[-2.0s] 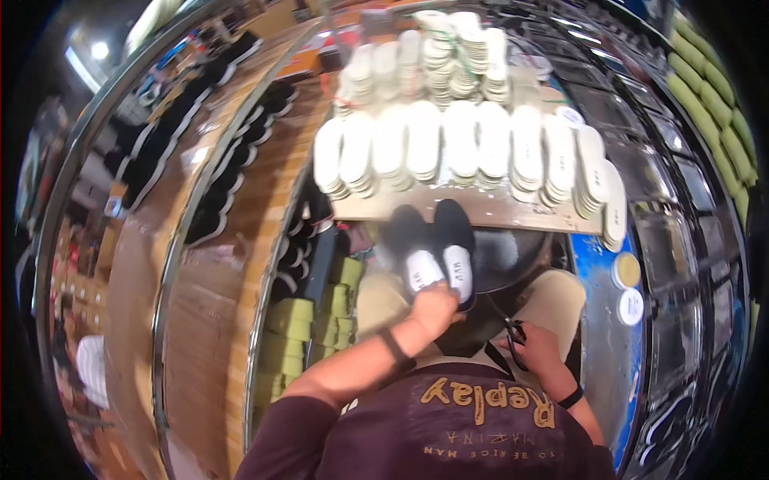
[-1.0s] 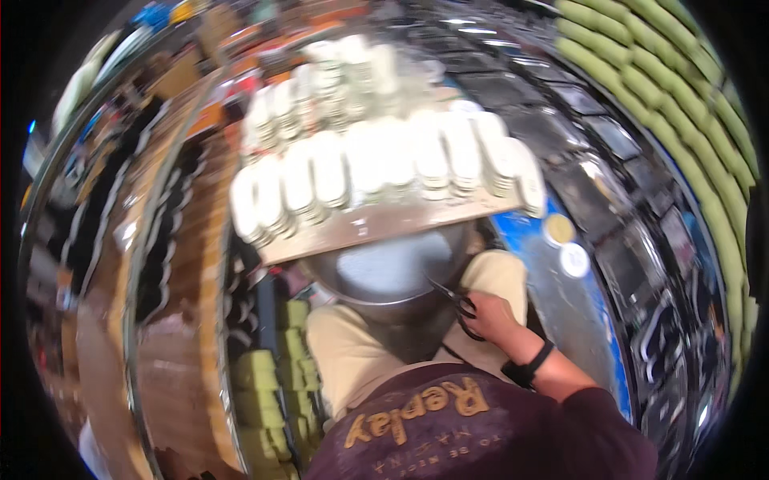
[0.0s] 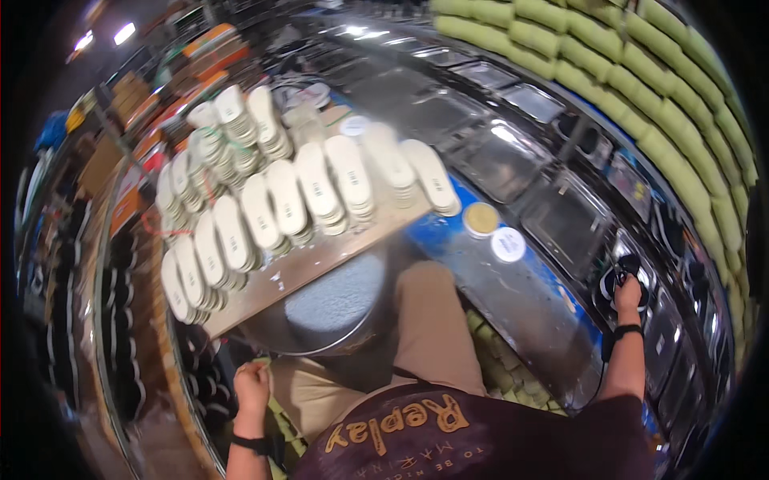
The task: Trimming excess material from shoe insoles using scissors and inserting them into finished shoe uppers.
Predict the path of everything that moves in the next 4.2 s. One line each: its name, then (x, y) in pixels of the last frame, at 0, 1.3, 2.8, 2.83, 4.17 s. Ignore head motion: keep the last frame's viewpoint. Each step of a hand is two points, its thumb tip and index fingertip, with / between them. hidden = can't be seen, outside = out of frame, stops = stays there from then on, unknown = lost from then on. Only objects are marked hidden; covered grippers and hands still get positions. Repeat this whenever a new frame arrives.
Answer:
black-handled scissors: (618, 278) (368, 321) (355, 369) (356, 369) (372, 337)
pair of black slip-on shoes: (626, 281) (300, 311) (244, 371) (244, 371) (285, 380)
left hand: (264, 370)/(262, 368) (318, 311)/(315, 320) (268, 368)/(272, 358) (268, 366)/(274, 357) (289, 393)/(288, 383)
right hand: (620, 284)/(625, 280) (379, 338)/(382, 315) (368, 388)/(382, 363) (368, 388)/(382, 363) (376, 355)/(394, 334)

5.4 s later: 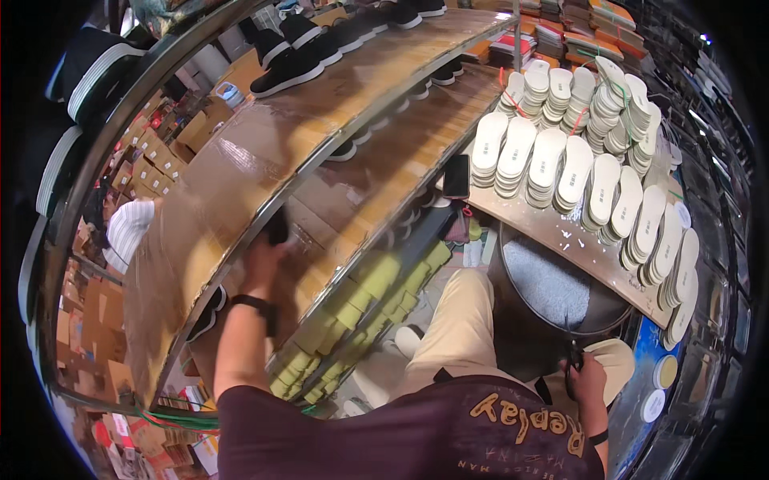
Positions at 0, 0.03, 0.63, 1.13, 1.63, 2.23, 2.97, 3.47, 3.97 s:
black-handled scissors: (572, 354) (569, 352) (599, 349) (600, 354) (601, 354) (603, 356) (619, 384) (632, 423) (632, 423)
pair of black slip-on shoes: (274, 228) (252, 243) (251, 260) stops
left hand: (286, 235)/(280, 233) (269, 244)/(261, 238) (477, 254)/(480, 245) (571, 266)/(577, 247) (595, 299)/(606, 290) (517, 276)/(509, 275) (515, 272)/(507, 269) (538, 271)/(531, 273) (714, 315)/(705, 317)
right hand: (565, 363)/(582, 364) (563, 362)/(580, 362) (596, 368)/(609, 365) (597, 370)/(609, 363) (599, 367)/(612, 363) (600, 371)/(610, 365) (610, 394)/(623, 391) (667, 401)/(684, 394) unknown

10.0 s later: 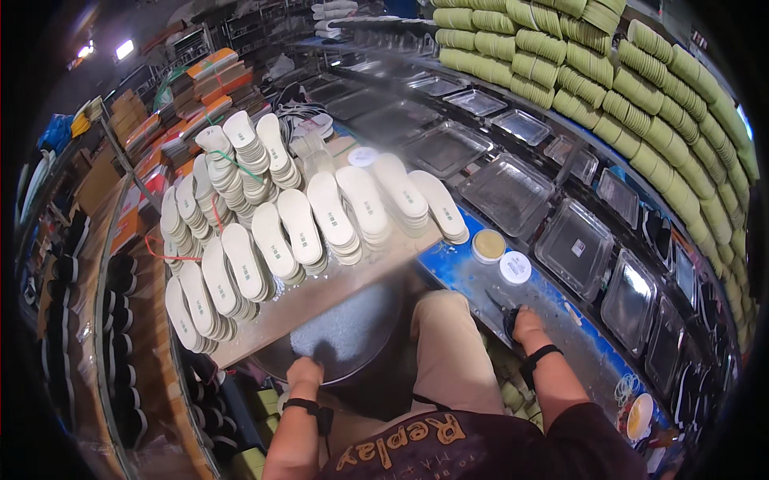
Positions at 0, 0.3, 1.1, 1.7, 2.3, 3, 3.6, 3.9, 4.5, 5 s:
black-handled scissors: (508, 317) (515, 308) stops

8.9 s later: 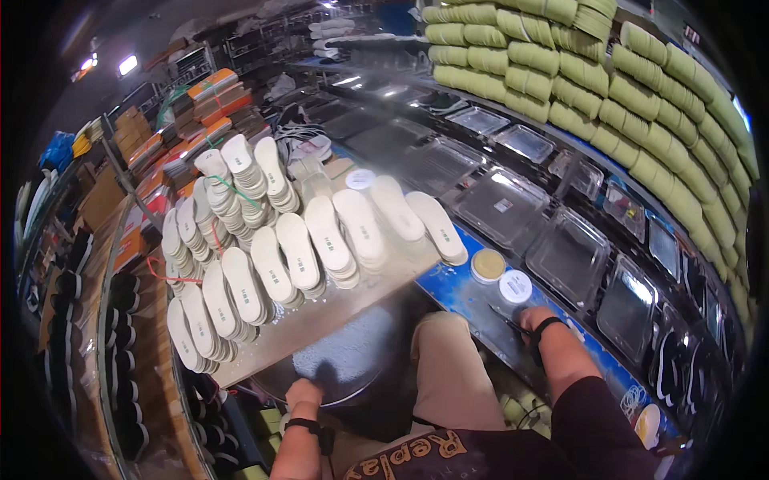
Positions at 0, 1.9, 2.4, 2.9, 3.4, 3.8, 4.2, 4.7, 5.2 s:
black-handled scissors: (514, 324) (407, 364) (372, 406) (373, 385) (375, 394) (385, 404) (377, 409) (385, 415) (401, 397)
pair of black slip-on shoes: (675, 370) (345, 358) (315, 375) (293, 408) (295, 432) (273, 431) (274, 423) (286, 411) (293, 385)
left hand: (317, 385)/(310, 390) (347, 398)/(347, 399) (342, 371)/(334, 381) (295, 416)/(292, 409) (294, 444)/(290, 432) (286, 431)/(287, 423) (291, 403)/(299, 401) (294, 400)/(304, 395) (304, 390)/(303, 390)
right hand: (530, 340)/(526, 332) (413, 364)/(414, 360) (390, 404)/(382, 393) (379, 405)/(388, 379) (380, 414)/(398, 392) (387, 419)/(403, 398) (388, 428)/(401, 404) (393, 434)/(405, 409) (406, 415)/(423, 394)

